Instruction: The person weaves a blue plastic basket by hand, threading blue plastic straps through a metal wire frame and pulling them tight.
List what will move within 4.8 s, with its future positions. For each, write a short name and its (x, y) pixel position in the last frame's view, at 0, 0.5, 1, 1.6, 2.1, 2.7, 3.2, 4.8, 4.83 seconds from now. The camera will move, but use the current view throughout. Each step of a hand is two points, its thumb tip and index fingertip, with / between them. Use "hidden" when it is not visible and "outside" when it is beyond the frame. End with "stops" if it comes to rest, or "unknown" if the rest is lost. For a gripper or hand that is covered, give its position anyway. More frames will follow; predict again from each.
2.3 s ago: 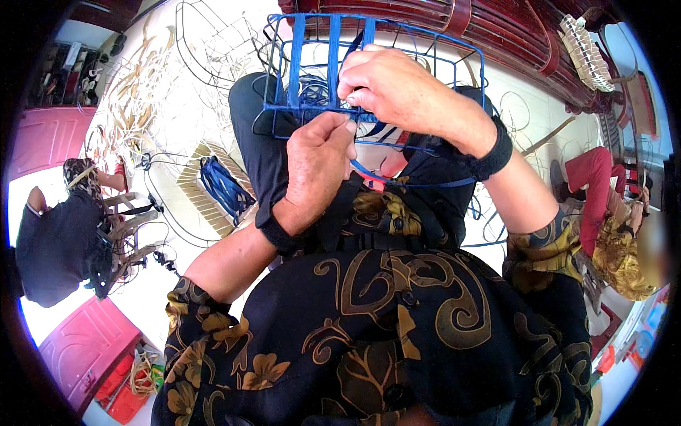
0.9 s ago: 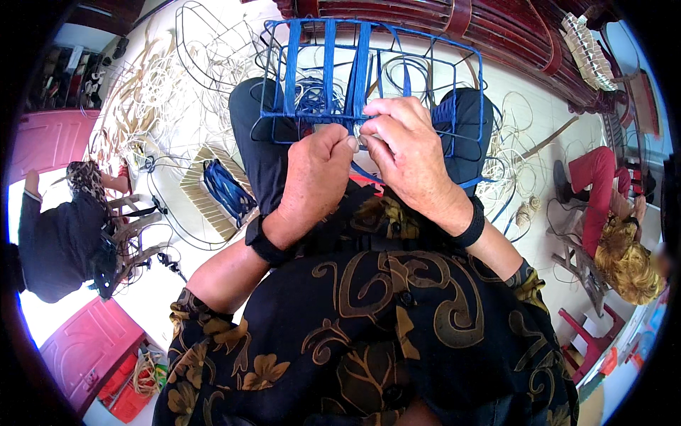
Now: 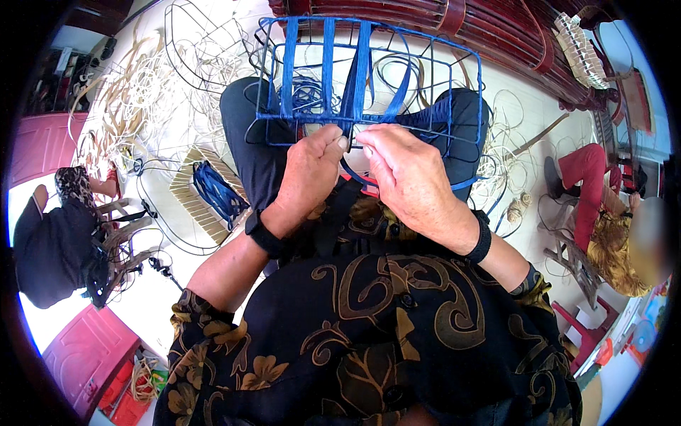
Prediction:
blue wire basket frame: (368, 81) (369, 82) (372, 84) (379, 84) (377, 85) (374, 86) (374, 85) (385, 83) (384, 83)
long blue plastic strap: (360, 179) (358, 177) (353, 169) (357, 165) (356, 163) (354, 167) (357, 162) (353, 141) (353, 142)
left hand: (343, 145)/(337, 151) (346, 141)/(358, 150) (324, 116)/(328, 103) (354, 96)/(348, 105) (354, 97)/(351, 100) (355, 101)/(355, 102) (357, 101)/(361, 103) (343, 103)/(338, 88) (343, 103)/(339, 88)
right hand: (369, 153)/(365, 139) (362, 156)/(345, 133) (372, 162)/(351, 132) (365, 164)/(347, 137) (369, 167)/(355, 135) (364, 167)/(348, 139) (358, 167)/(356, 146) (362, 172)/(363, 161) (364, 166)/(364, 156)

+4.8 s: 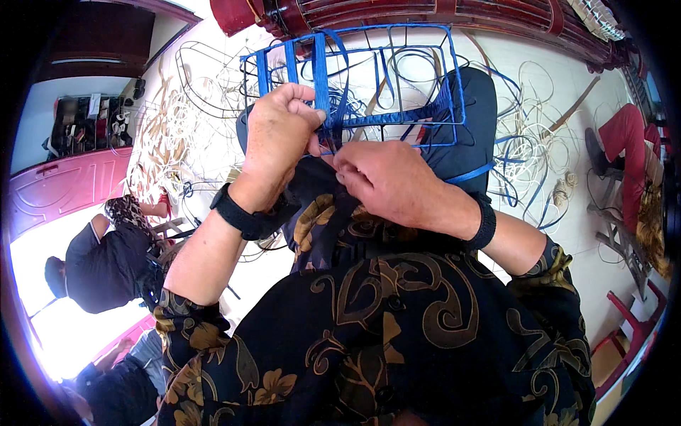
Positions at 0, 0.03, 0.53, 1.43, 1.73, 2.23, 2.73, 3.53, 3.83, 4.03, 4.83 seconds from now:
blue wire basket frame: (353, 87) (353, 88) (349, 89) (342, 91) (344, 88) (332, 88) (345, 89) (342, 90) (346, 88) (346, 89) (352, 93)
long blue plastic strap: (335, 149) (335, 149) (357, 176) (369, 134) (358, 145) (345, 147) (345, 180) (344, 182) (351, 167) (345, 157) (344, 175)
left hand: (320, 116)/(316, 102) (320, 116)/(317, 103) (321, 111)/(322, 106) (324, 114)/(321, 101) (328, 111)/(322, 100) (327, 113)/(322, 106) (330, 112)/(327, 104) (314, 141)/(324, 139) (337, 146)/(352, 142) (328, 137)/(343, 140) (326, 140)/(335, 156)
right hand: (345, 176)/(347, 166) (346, 171)/(347, 160) (346, 117)/(341, 103) (421, 79)/(409, 65) (348, 116)/(343, 113) (347, 111)/(357, 108) (351, 151)/(351, 124) (349, 154)/(338, 168) (346, 156)/(336, 163) (350, 157)/(336, 160) (350, 187)/(351, 178)

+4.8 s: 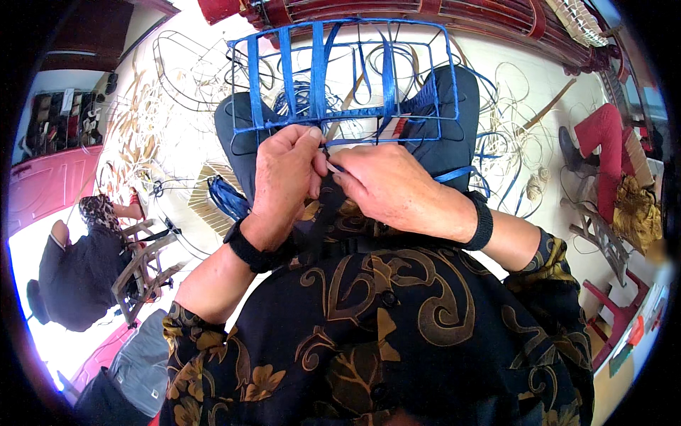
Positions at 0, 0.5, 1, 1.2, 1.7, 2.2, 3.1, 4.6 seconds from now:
blue wire basket frame: (345, 82) (338, 82) (328, 75) (329, 72) (321, 69) (329, 73) (330, 77) (338, 78)
long blue plastic strap: (333, 166) (334, 166) (343, 109) (346, 108) (325, 150) (332, 136) (329, 143) (327, 152)
left hand: (315, 129)/(324, 146) (319, 151)/(327, 168) (299, 121)/(298, 108) (300, 115)/(302, 103) (294, 141)/(297, 127) (323, 127)/(327, 121) (322, 116)/(330, 115) (317, 138)/(326, 132)
right hand: (340, 178)/(340, 169) (334, 142)/(324, 123) (330, 93)/(339, 90) (333, 91)/(344, 89) (344, 147)/(338, 141) (340, 167)/(336, 162) (344, 184)/(337, 178) (355, 154)/(328, 127)

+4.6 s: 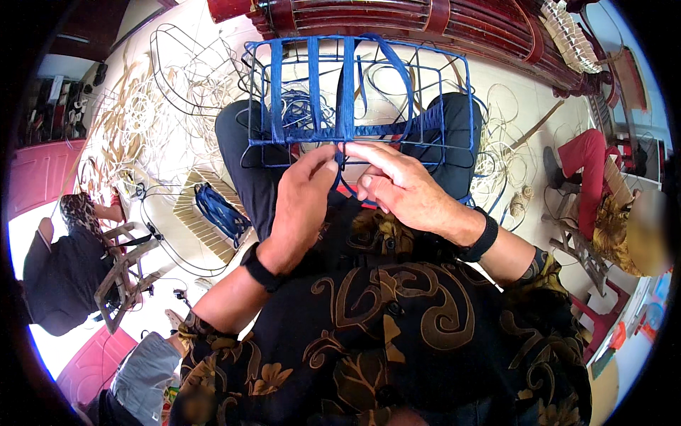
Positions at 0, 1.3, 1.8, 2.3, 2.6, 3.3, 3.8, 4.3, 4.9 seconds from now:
blue wire basket frame: (360, 100) (375, 93) (375, 94) (375, 96) (375, 97) (364, 105) (360, 105) (350, 101) (347, 96)
long blue plastic strap: (343, 176) (338, 165) (338, 167) (342, 166) (348, 170) (362, 193) (349, 186) (346, 196) (354, 126)
left hand: (332, 160)/(340, 153) (340, 87)/(346, 92) (339, 88)/(343, 99) (341, 91)/(344, 101) (338, 117)/(338, 101) (353, 180)/(348, 178) (329, 177)/(328, 169) (337, 132)/(352, 145) (346, 132)/(355, 134)
right hand: (372, 181)/(346, 151) (358, 192)/(341, 156) (354, 188)/(335, 155) (361, 198)/(350, 159) (361, 192)/(351, 157) (372, 188)/(356, 163) (358, 185)/(348, 181) (349, 180)/(341, 189) (334, 90)/(325, 92)

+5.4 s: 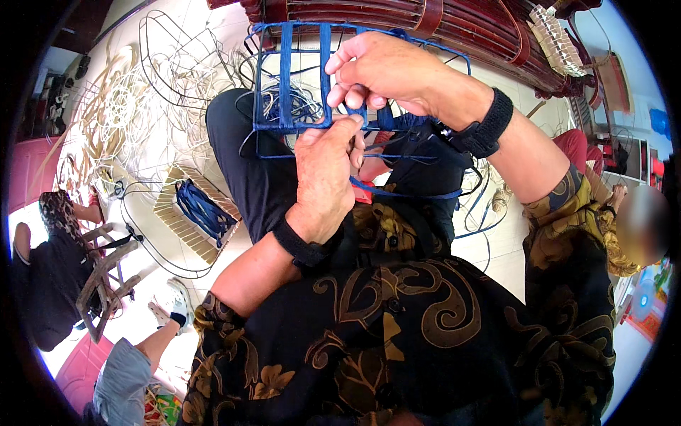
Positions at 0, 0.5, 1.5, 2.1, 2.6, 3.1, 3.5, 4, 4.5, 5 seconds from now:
blue wire basket frame: (362, 89) (360, 91) (349, 92) (347, 91) (350, 93) (364, 93) (358, 94) (360, 95) (360, 93) (367, 95)
long blue plastic strap: (360, 113) (371, 106) (396, 99) (396, 98) (433, 57) (487, 50) (504, 154) (586, 77) (567, 104) (419, 141)
left hand: (356, 117)/(359, 126) (349, 109)/(348, 99) (359, 126)/(364, 117) (363, 139)/(367, 140) (364, 144)/(369, 146) (370, 145)/(371, 149) (363, 145)/(367, 152) (362, 147)/(370, 151) (359, 143)/(366, 155) (356, 140)/(362, 159)
right hand: (336, 78)/(328, 74) (339, 85)/(325, 69) (439, 84)/(391, 51) (403, 80)/(406, 62) (440, 84)/(422, 76) (568, 36)/outside (545, 220)/(494, 200) unknown

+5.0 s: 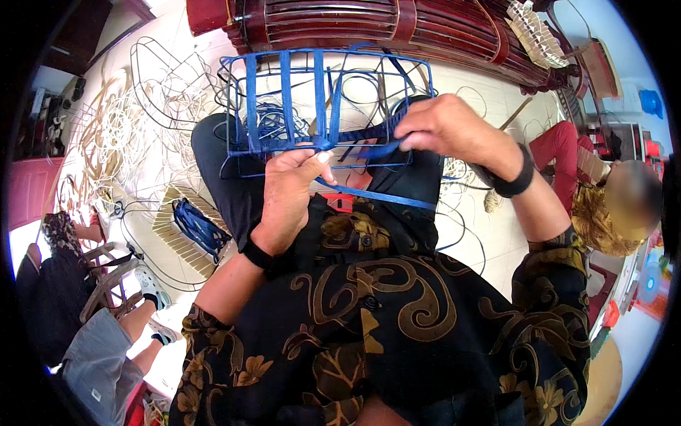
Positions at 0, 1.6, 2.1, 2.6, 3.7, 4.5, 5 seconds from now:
long blue plastic strap: (383, 148) (467, 143) (394, 130) (490, 150) (464, 113) (444, 100) (348, 165)
left hand: (324, 154)/(331, 170) (323, 153)/(332, 167) (320, 153)/(328, 163) (321, 152)/(330, 162) (326, 150)/(336, 155) (325, 155)/(329, 173) (327, 159)/(326, 180)
right hand: (412, 144)/(404, 121) (582, 53)/(589, 40) (456, 112)/(448, 110) (577, 52)/(583, 35) (576, 29)/(574, 15) unknown

